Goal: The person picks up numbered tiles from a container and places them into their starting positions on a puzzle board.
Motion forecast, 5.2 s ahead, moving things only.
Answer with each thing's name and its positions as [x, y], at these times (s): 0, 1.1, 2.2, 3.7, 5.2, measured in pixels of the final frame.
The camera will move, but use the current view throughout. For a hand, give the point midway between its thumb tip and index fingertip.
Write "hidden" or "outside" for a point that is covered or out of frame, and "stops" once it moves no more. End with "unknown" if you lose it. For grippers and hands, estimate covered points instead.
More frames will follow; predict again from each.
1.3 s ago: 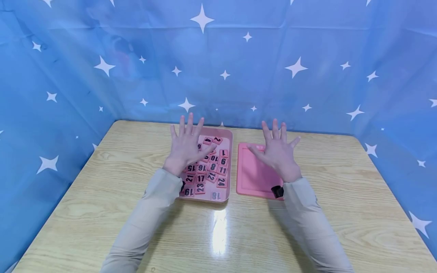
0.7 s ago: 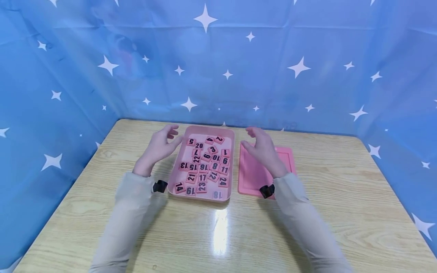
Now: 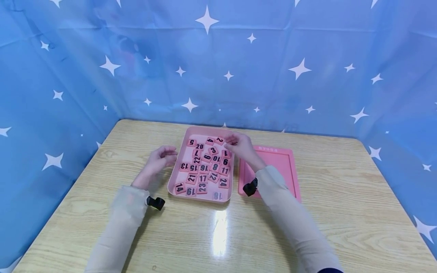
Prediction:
pink number 1 tile: [226, 153] hidden hidden [217, 146] [251, 151]
right hand: [230, 143] [222, 149] [218, 149] [219, 149] [257, 153]

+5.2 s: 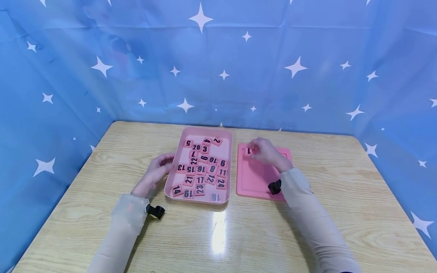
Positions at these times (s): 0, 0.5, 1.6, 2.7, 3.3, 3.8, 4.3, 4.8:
right hand: [255, 153] [254, 158] [257, 162] [224, 135] [219, 138] [220, 138] stops

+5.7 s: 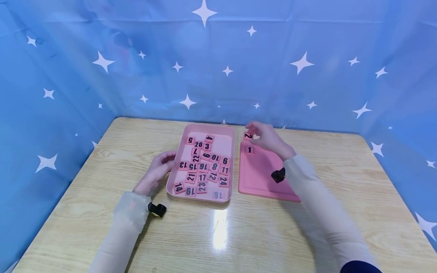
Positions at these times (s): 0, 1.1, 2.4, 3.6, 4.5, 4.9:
pink number 2 tile: [249, 136] [260, 154] [258, 151] stops
right hand: [252, 135] [266, 152] [262, 147] [207, 137] [215, 142] [214, 145]

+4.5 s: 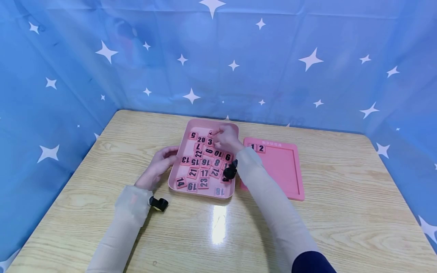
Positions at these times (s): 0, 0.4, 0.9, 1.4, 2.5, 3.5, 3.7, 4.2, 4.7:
pink number 3 tile: [210, 142] [210, 142] [210, 142] [210, 141] [260, 141] [271, 149] stops
right hand: [218, 139] [217, 141] [217, 143] [214, 142] [267, 142] [280, 151] [280, 152] [263, 129] [222, 122]

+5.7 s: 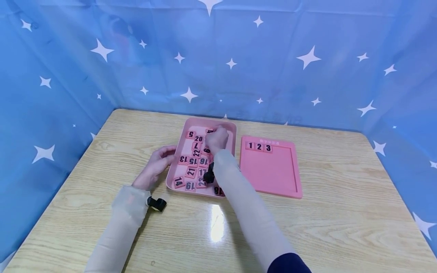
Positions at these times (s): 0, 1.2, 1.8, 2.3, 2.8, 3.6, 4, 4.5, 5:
pink number 4 tile: [210, 132] [217, 125] [255, 135] [278, 148] [281, 150] [277, 148] stops
right hand: [214, 135] [224, 127] [261, 136] [285, 149] [288, 151] [286, 152] [274, 130] [213, 120] [198, 130]

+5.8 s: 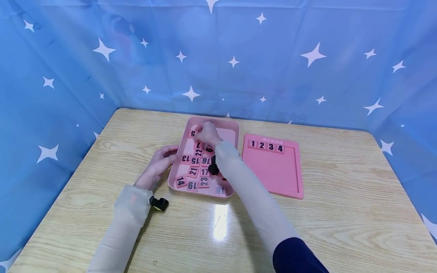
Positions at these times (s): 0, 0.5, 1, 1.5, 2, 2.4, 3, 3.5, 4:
pink number 5 tile: [193, 133] [194, 131] [210, 118] [251, 129] [284, 145] [290, 156] [286, 161] stops
right hand: [199, 135] [201, 136] [217, 121] [259, 132] [293, 148] [299, 159] [295, 166] stops

